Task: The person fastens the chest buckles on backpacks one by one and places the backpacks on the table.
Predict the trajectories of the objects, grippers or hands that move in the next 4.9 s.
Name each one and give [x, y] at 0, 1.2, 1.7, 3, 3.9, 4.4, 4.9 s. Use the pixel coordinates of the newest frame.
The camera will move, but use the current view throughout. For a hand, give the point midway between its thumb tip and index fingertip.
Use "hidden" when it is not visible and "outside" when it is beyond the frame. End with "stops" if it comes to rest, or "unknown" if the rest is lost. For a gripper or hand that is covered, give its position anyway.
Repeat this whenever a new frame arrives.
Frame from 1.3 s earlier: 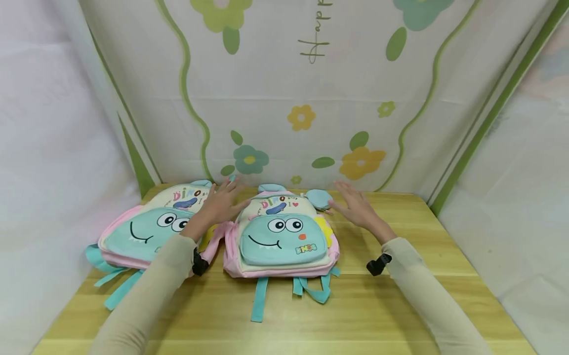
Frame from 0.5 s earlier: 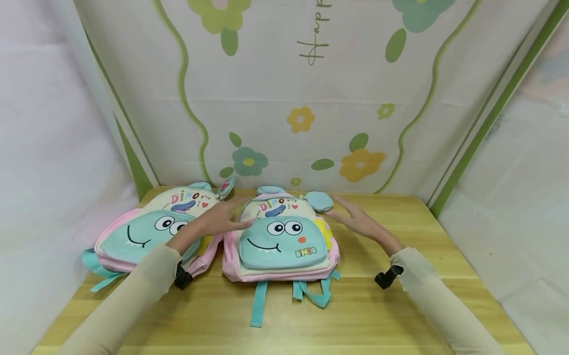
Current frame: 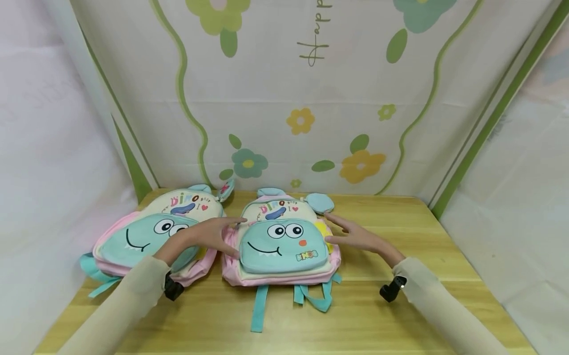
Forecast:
pink and teal dinosaur backpack: [282, 241] [283, 241] [283, 242] [318, 226] [320, 217] [314, 219] [304, 216]
left hand: [242, 238] [244, 248] [247, 251] [284, 247] [306, 248] [290, 243] [281, 194]
right hand: [327, 227] [330, 246] [332, 247] [351, 192] [320, 174] [307, 175] [294, 173]

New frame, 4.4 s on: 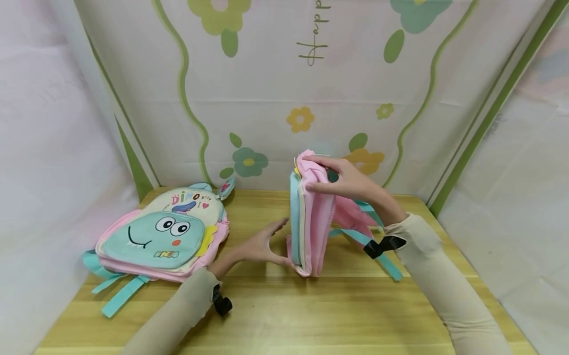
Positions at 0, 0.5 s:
left hand: [290, 239] [281, 191]
right hand: [306, 172] [294, 171]

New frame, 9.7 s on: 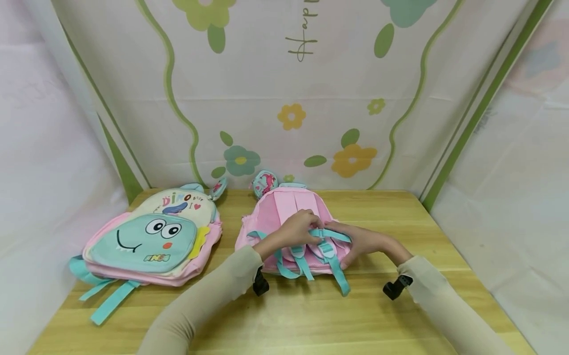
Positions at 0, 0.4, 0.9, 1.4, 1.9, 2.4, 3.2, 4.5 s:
left hand: [323, 239] [319, 236] [302, 228] [286, 232] [280, 235] [277, 239] [280, 227] [284, 230]
right hand: [330, 247] [331, 247] [332, 246] [332, 246] [332, 245] [331, 240] [316, 230] [312, 236]

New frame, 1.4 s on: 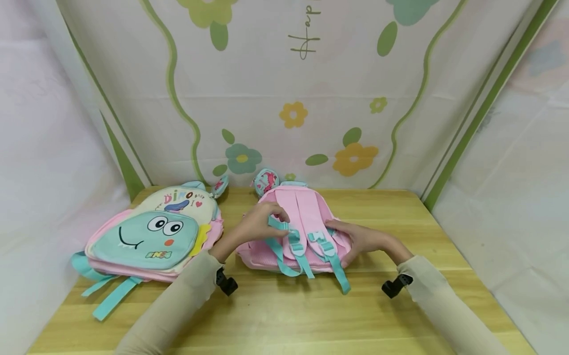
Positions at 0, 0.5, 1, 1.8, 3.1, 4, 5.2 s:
left hand: [288, 231] [281, 233] [278, 237] [282, 225] [285, 228] [279, 228] [285, 227]
right hand: [333, 245] [334, 244] [332, 239] [317, 229] [314, 235] [299, 241] [305, 237]

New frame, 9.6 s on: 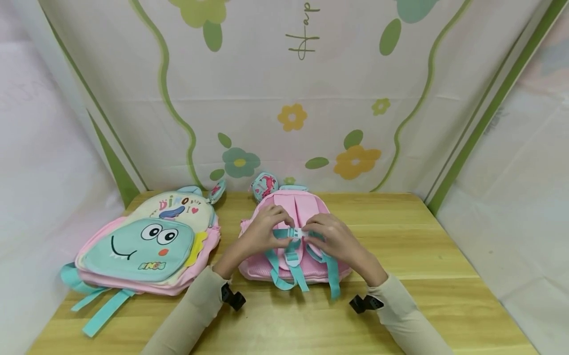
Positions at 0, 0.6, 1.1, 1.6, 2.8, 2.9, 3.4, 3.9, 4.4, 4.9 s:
left hand: [292, 236] [291, 235] [291, 235] [292, 235] [293, 235] [293, 235] [293, 240] [294, 249] stops
right hand: [304, 238] [303, 236] [303, 236] [303, 236] [302, 236] [302, 237] [303, 240] [302, 246] stops

